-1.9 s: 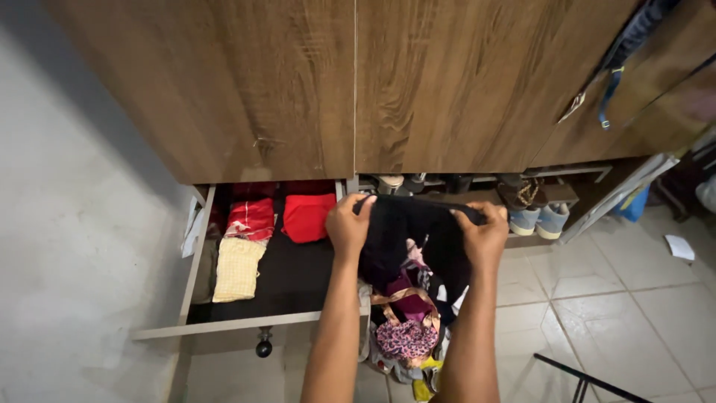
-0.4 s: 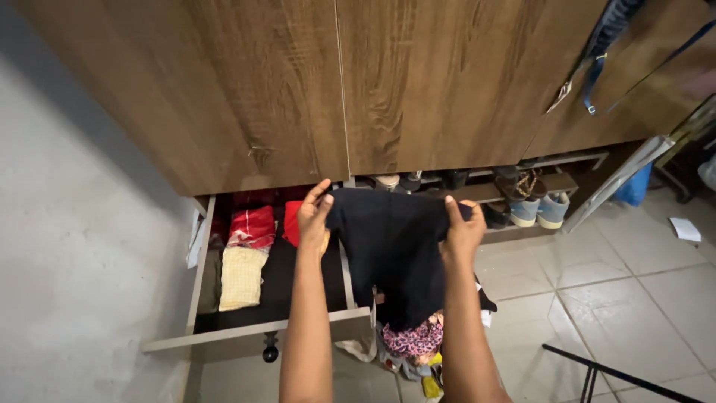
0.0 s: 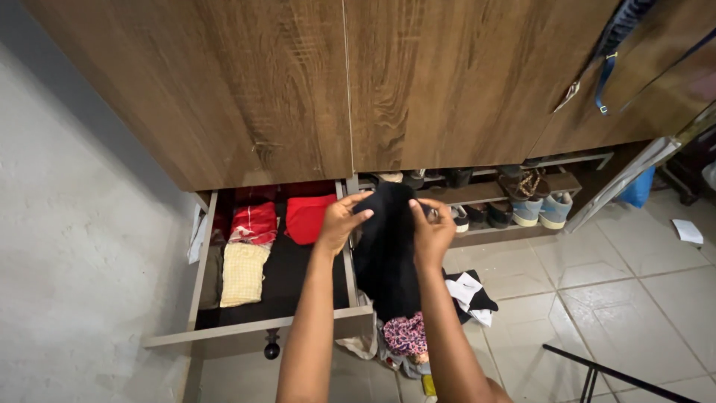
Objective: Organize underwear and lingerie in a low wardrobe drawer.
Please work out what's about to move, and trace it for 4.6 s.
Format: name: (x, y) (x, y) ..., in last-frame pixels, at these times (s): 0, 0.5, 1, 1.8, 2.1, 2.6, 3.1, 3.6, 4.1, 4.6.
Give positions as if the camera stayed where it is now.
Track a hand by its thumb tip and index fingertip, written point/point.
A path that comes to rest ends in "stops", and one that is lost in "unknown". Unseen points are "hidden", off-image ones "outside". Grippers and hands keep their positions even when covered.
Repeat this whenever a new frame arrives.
black underwear: (387, 246) (381, 253) (377, 253) (380, 264) (377, 267) (384, 262) (400, 258) (396, 249) (394, 244) (394, 256)
left hand: (370, 213)/(372, 195) (374, 211)/(383, 203) (393, 228)/(386, 205) (385, 218)/(380, 208) (383, 217)/(380, 206) (372, 214)/(376, 208) (379, 230)/(378, 213) (380, 221)/(369, 214) (378, 217)/(373, 191) (386, 222)/(382, 221)
right hand: (413, 203)/(418, 201) (379, 220)/(396, 195) (396, 221)/(400, 203) (391, 229)/(394, 218) (385, 231)/(389, 217) (398, 229)/(400, 218) (419, 223)/(421, 212) (435, 217)/(437, 207) (435, 217)/(438, 210) (419, 219)/(427, 216)

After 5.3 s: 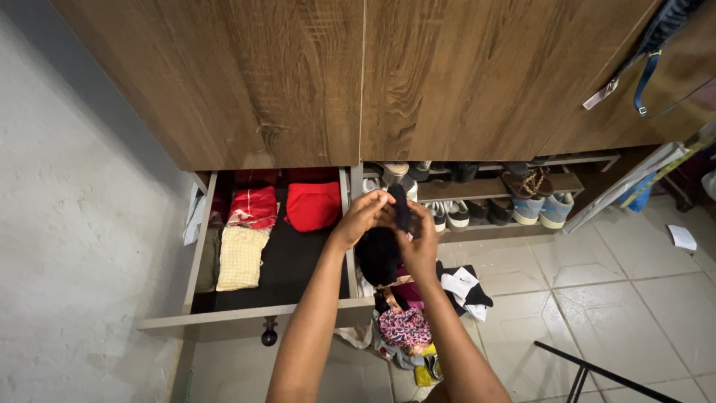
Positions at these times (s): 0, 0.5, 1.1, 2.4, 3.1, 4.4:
black underwear: (383, 241) (390, 241) (406, 239) (404, 212) (401, 247) (392, 241)
left hand: (385, 199)/(392, 203) (394, 211)/(395, 198) (399, 229)/(404, 224) (392, 221)/(390, 196) (384, 202)/(394, 201) (395, 232)/(398, 220)
right hand: (394, 227)/(408, 203) (404, 219)/(413, 204) (427, 209)/(421, 201) (411, 236)/(406, 212) (410, 250)/(401, 238) (414, 231)/(409, 218)

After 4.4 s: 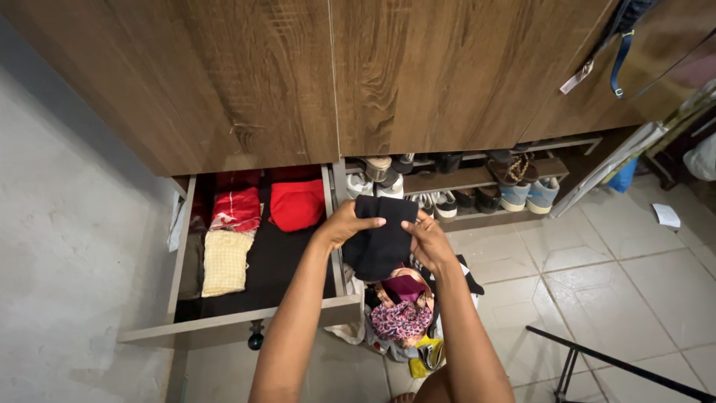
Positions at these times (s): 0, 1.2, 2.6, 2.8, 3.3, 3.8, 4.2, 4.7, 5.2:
left hand: (383, 224)/(385, 212) (367, 205)/(376, 187) (374, 220)/(380, 223) (366, 212)/(375, 210) (379, 213)/(375, 192) (376, 211)/(363, 179) (374, 199)/(369, 186) (376, 212)/(374, 204) (360, 188)/(361, 181)
right hand: (402, 223)/(396, 210) (402, 221)/(413, 188) (405, 223)/(405, 213) (407, 218)/(397, 218) (399, 220)/(415, 188) (400, 219)/(414, 197) (405, 216)/(412, 209) (400, 214)/(409, 195) (393, 216)/(390, 208)

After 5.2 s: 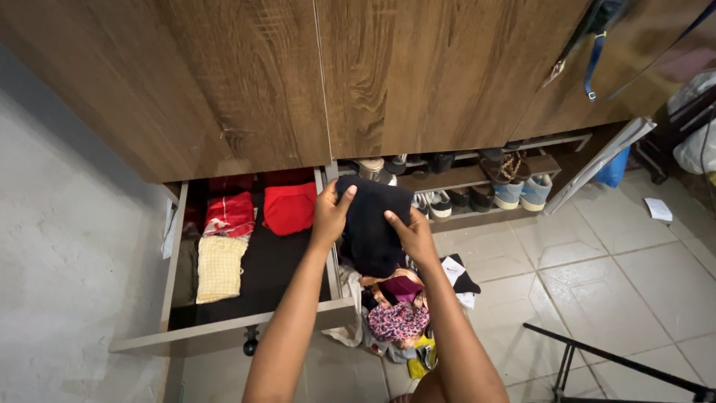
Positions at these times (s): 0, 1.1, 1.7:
black underwear: (374, 222) (373, 203) (357, 246)
left hand: (354, 187)/(355, 181) (355, 196)/(359, 191) (359, 230)/(366, 209)
right hand: (387, 214)/(384, 207) (369, 222)/(392, 205) (366, 258)/(372, 228)

